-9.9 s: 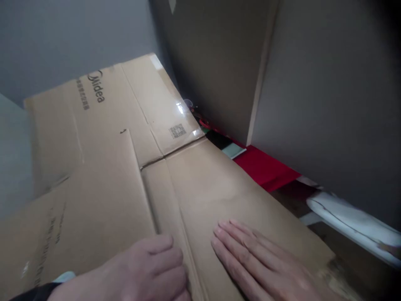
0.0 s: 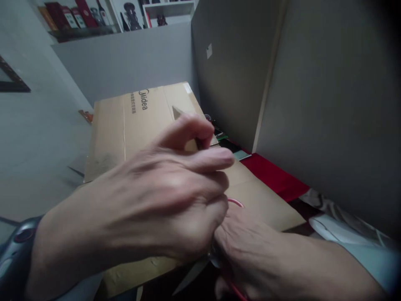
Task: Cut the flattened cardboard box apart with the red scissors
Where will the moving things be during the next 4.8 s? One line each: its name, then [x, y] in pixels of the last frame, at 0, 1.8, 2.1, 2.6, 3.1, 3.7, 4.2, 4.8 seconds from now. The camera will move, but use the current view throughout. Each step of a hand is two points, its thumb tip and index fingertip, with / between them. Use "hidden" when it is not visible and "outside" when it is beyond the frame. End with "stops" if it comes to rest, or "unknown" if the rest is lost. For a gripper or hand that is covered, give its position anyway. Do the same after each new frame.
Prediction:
red-handled scissors: [226, 263] [235, 235] [234, 239] [231, 248] [228, 256] [226, 273] [225, 270] [229, 269]
folded cardboard section with white label: [141, 263] hidden [152, 188] [123, 215] [119, 203] [146, 197] [134, 202] [129, 204]
right hand: [210, 272]/[209, 243] [237, 252]/[232, 248] unknown

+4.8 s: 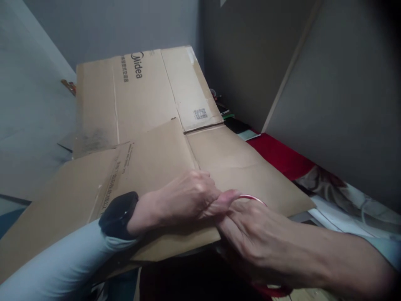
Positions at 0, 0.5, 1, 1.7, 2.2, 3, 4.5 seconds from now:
red-handled scissors: [241, 247] [243, 246] [244, 260] [235, 262] [228, 256] [238, 215] [225, 240]
folded cardboard section with white label: [125, 180] [115, 182] [118, 176] [105, 183] [104, 182] [100, 185] [91, 159]
left hand: [235, 196]/[207, 214] [240, 195]/[205, 207] [238, 193]/[202, 202] [239, 192]/[202, 204] [241, 194]/[203, 204] [240, 199]/[208, 203] [231, 215]/[205, 231]
right hand: [232, 232]/[219, 229] [254, 236]/[241, 236] [255, 251]/[251, 248] [233, 243]/[226, 232] [226, 246]/[220, 230] [217, 239]/[211, 224] [220, 240]/[221, 237]

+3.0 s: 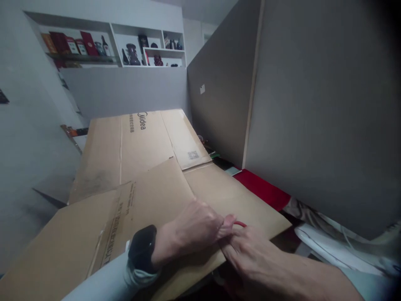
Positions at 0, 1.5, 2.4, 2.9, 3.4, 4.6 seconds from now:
red-handled scissors: [237, 238] [234, 267] [225, 277] [222, 281] [224, 275] [272, 198]
folded cardboard section with white label: [125, 222] [141, 196] [134, 215] [130, 216] [137, 212] [134, 211]
left hand: [235, 221]/[212, 231] [231, 232]/[215, 250] [229, 203]/[207, 226] [228, 204]/[206, 221] [231, 207]/[207, 220] [234, 229]/[214, 237]
right hand: [224, 268]/[217, 254] [227, 271]/[228, 269] [225, 273]/[222, 257] [228, 270]/[222, 257] [230, 266]/[226, 262] [283, 207]/[283, 205]

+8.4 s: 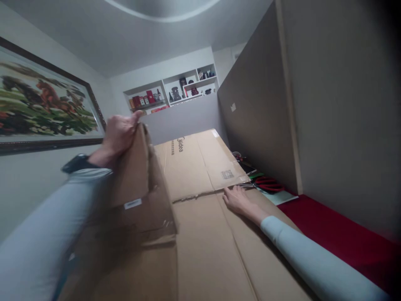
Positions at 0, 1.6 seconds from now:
right hand: [225, 198]/[229, 192] [222, 139]/[222, 140]

